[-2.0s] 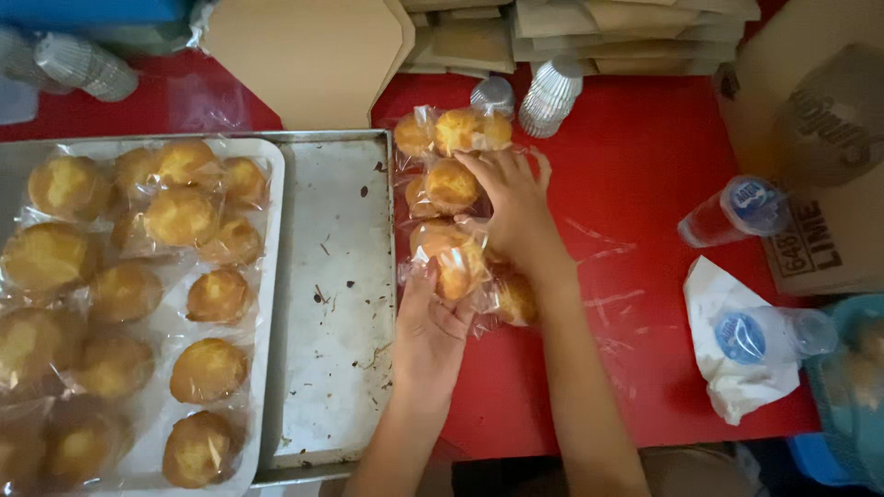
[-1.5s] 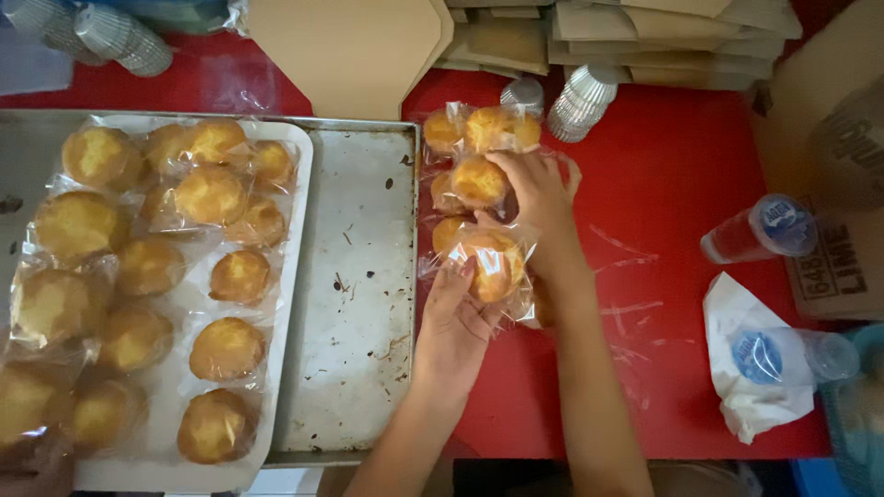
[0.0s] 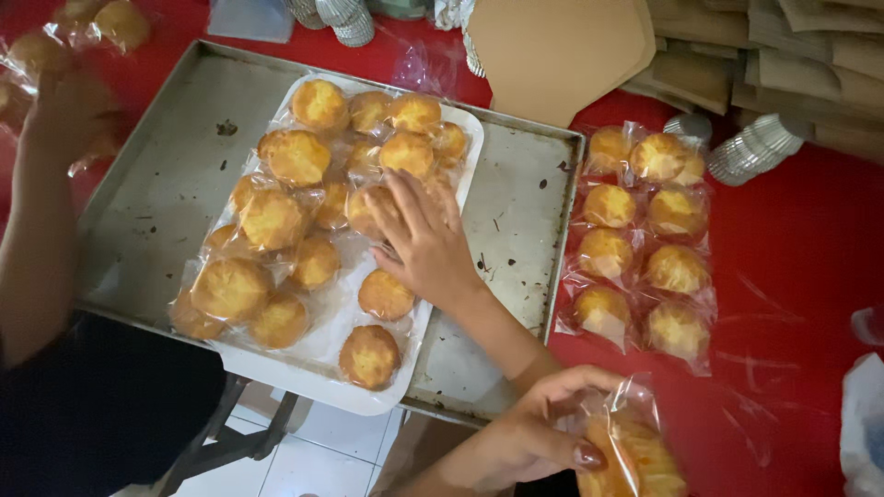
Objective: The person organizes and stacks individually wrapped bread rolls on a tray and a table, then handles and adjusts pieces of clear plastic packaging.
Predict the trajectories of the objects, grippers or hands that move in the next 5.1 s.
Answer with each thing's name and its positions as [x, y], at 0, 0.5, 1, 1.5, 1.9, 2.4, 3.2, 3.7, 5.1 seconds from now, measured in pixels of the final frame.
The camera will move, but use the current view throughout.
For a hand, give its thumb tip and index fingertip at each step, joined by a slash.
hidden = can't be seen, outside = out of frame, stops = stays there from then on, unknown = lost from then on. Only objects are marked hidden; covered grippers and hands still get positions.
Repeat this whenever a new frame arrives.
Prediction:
wrapped bread roll: [628, 456] [606, 408] [604, 294] [588, 289] [591, 298] [585, 295] [351, 271] [343, 263] [334, 263]
wrapped bread roll: [677, 331] [677, 331] [677, 331] [677, 331] [677, 331] [677, 331] [660, 320] [662, 320] [607, 290]
left hand: [596, 460]/[634, 395] [599, 421]/[589, 340] [608, 301]/[581, 254] [600, 287]/[574, 248] [603, 291]/[583, 255] [589, 301]/[555, 252] [334, 268]/[315, 238] [330, 265]/[310, 241] [618, 285]/[609, 263]
right hand: [370, 243]/[368, 193] [478, 216]/[469, 182] [749, 267]/[724, 256] [678, 317]/[732, 267] [661, 325]/[758, 266] [650, 329]/[727, 262] [654, 321]/[705, 265] [653, 317]/[703, 266] [688, 299]/[690, 278]

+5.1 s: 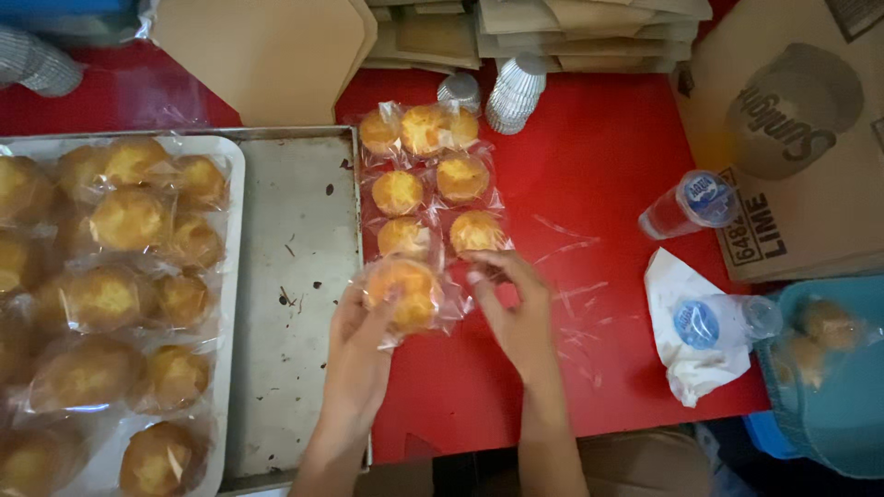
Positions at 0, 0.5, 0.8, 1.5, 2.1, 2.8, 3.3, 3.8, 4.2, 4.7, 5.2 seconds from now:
wrapped bread roll: [403, 294] [400, 296] [406, 296] [425, 306] [420, 306] [315, 394] [45, 495] [63, 473] [47, 468] [57, 481] [57, 481]
wrapped bread roll: [424, 130] [424, 130] [424, 130] [420, 130] [472, 218] [500, 207] [484, 208] [487, 204] [493, 195] [501, 200] [461, 210]
left hand: [399, 291]/[396, 265] [382, 291]/[391, 264] [386, 295]/[394, 266] [397, 300]/[408, 266] [395, 298]/[409, 285] [298, 413]/[268, 362] outside outside [28, 492]/outside [187, 423]/[168, 395] [475, 228]/[427, 177]
right hand: [473, 277]/[469, 256] [409, 334]/[417, 288] [423, 304]/[422, 281] [423, 162]/[410, 100] [443, 246]/[489, 187] [476, 230]/[525, 192] [464, 233]/[502, 193] [467, 230]/[505, 190] [475, 224]/[518, 183] [478, 226]/[524, 184] [459, 238]/[486, 196]

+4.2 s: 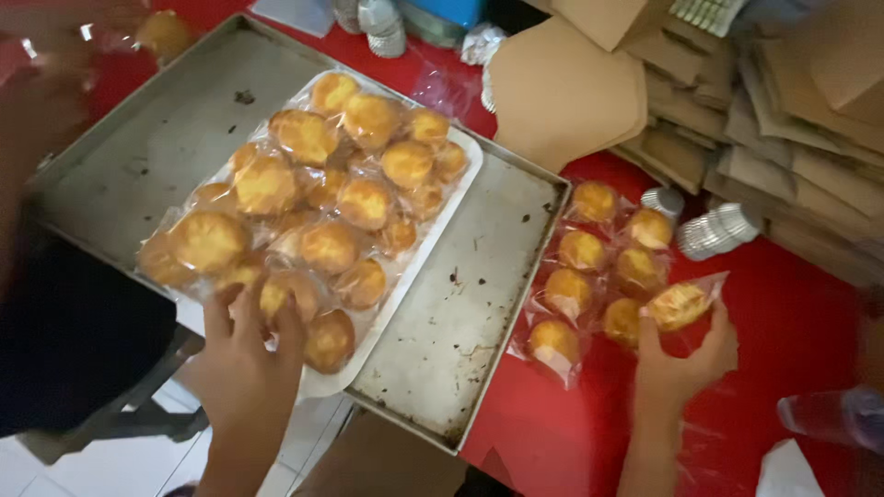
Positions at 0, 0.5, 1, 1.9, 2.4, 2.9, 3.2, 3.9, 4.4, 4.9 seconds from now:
wrapped bread roll: [680, 304] [688, 312] [659, 302] [655, 303] [642, 291] [532, 303] [532, 386] [599, 428] [594, 421] [593, 416]
left hand: [285, 304]/[265, 285] [413, 326]/[409, 299] [685, 321]/[657, 260] [663, 307]/[640, 282] [645, 290]/[622, 280] [541, 325]/[515, 274] [533, 399]/[526, 355] [597, 453]/[594, 397] [588, 440]/[591, 391] [589, 434]/[582, 386]
right hand: [648, 317]/[719, 307] [651, 321]/[725, 311] [628, 321]/[681, 301] [625, 323]/[696, 298] [621, 318]/[694, 293] [625, 327]/[663, 303] [653, 328]/[669, 306] [679, 332]/[704, 309] [685, 334]/[713, 313] [684, 331]/[711, 314]

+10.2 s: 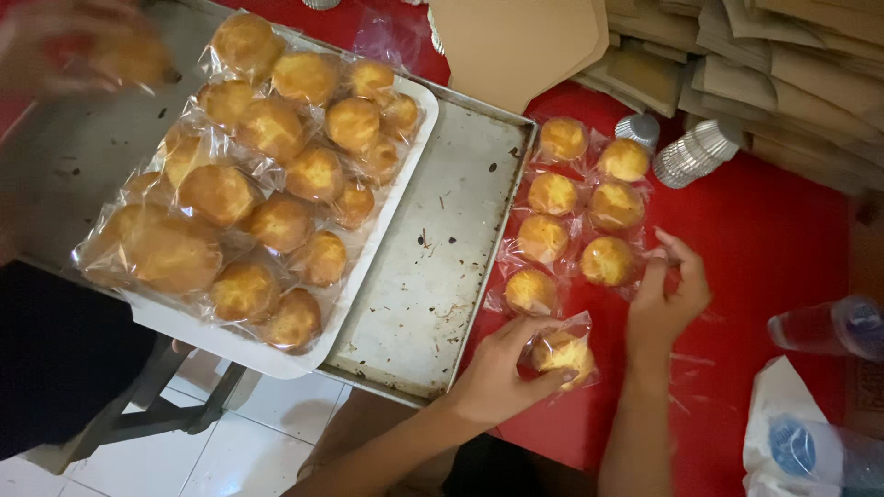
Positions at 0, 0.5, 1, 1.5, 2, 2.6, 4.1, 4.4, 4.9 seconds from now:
wrapped bread roll: [564, 356] [565, 357] [563, 360] [513, 313] [133, 229] [187, 179] [184, 156] stops
left hand: [566, 372]/[563, 325] [569, 372]/[569, 326] [569, 375]/[563, 327] [508, 336]/[481, 265] [112, 233]/[41, 177] [185, 182]/[162, 145] [347, 275]/[334, 221] [337, 247]/[351, 216] [313, 233]/[341, 218]
right hand: [663, 254]/[663, 233] [661, 260]/[662, 237] [664, 258]/[660, 237] [647, 248]/[642, 236] [642, 250]/[636, 234] [653, 252]/[648, 233] [656, 254]/[651, 235] stops

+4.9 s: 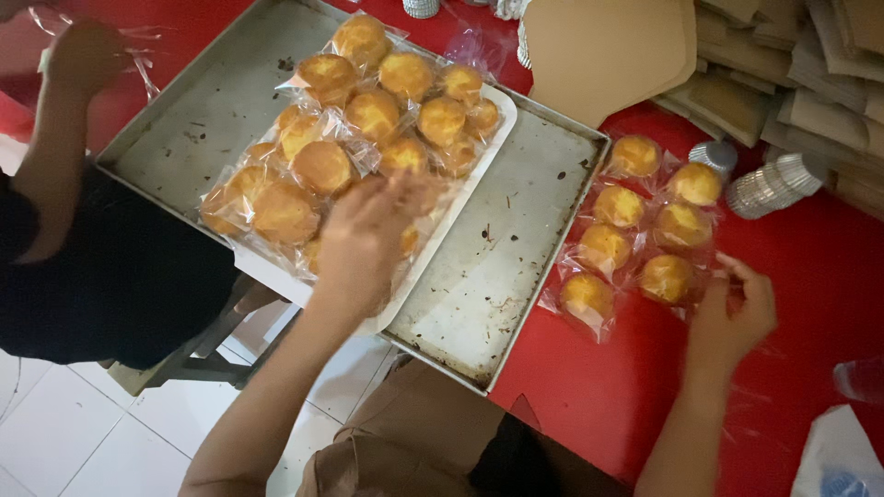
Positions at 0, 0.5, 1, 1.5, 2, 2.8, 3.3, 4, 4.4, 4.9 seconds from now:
wrapped bread roll: [300, 131] [298, 129] [324, 139] [309, 139] [313, 126] stops
wrapped bread roll: [666, 277] [666, 277] [666, 277] [664, 285] [707, 261] [386, 60] stops
wrapped bread roll: [682, 226] [682, 226] [682, 226] [682, 226] [682, 226] [682, 226] [674, 228] [683, 243] [711, 259] [592, 305]
wrapped bread roll: [587, 298] [587, 298] [587, 298] [587, 298] [587, 298] [587, 298] [587, 298] [587, 298] [587, 298] [540, 277]
left hand: [400, 208]/[428, 197] [322, 154]/[344, 130] [351, 183]/[362, 141] [291, 175]/[335, 152] [303, 177]/[302, 125] [408, 346]/[431, 335] [476, 390]/[489, 396] [522, 408]/[518, 417] [560, 383]/[573, 353] [561, 271]/[550, 235]
right hand: [726, 276]/[723, 258] [720, 278]/[717, 260] [689, 279]/[708, 251] [642, 309]/[686, 263] [670, 280]/[719, 230] [351, 70]/[384, 24] [665, 192]/[679, 167] [660, 264]/[701, 220] [677, 277]/[726, 228] [563, 332]/[604, 268]

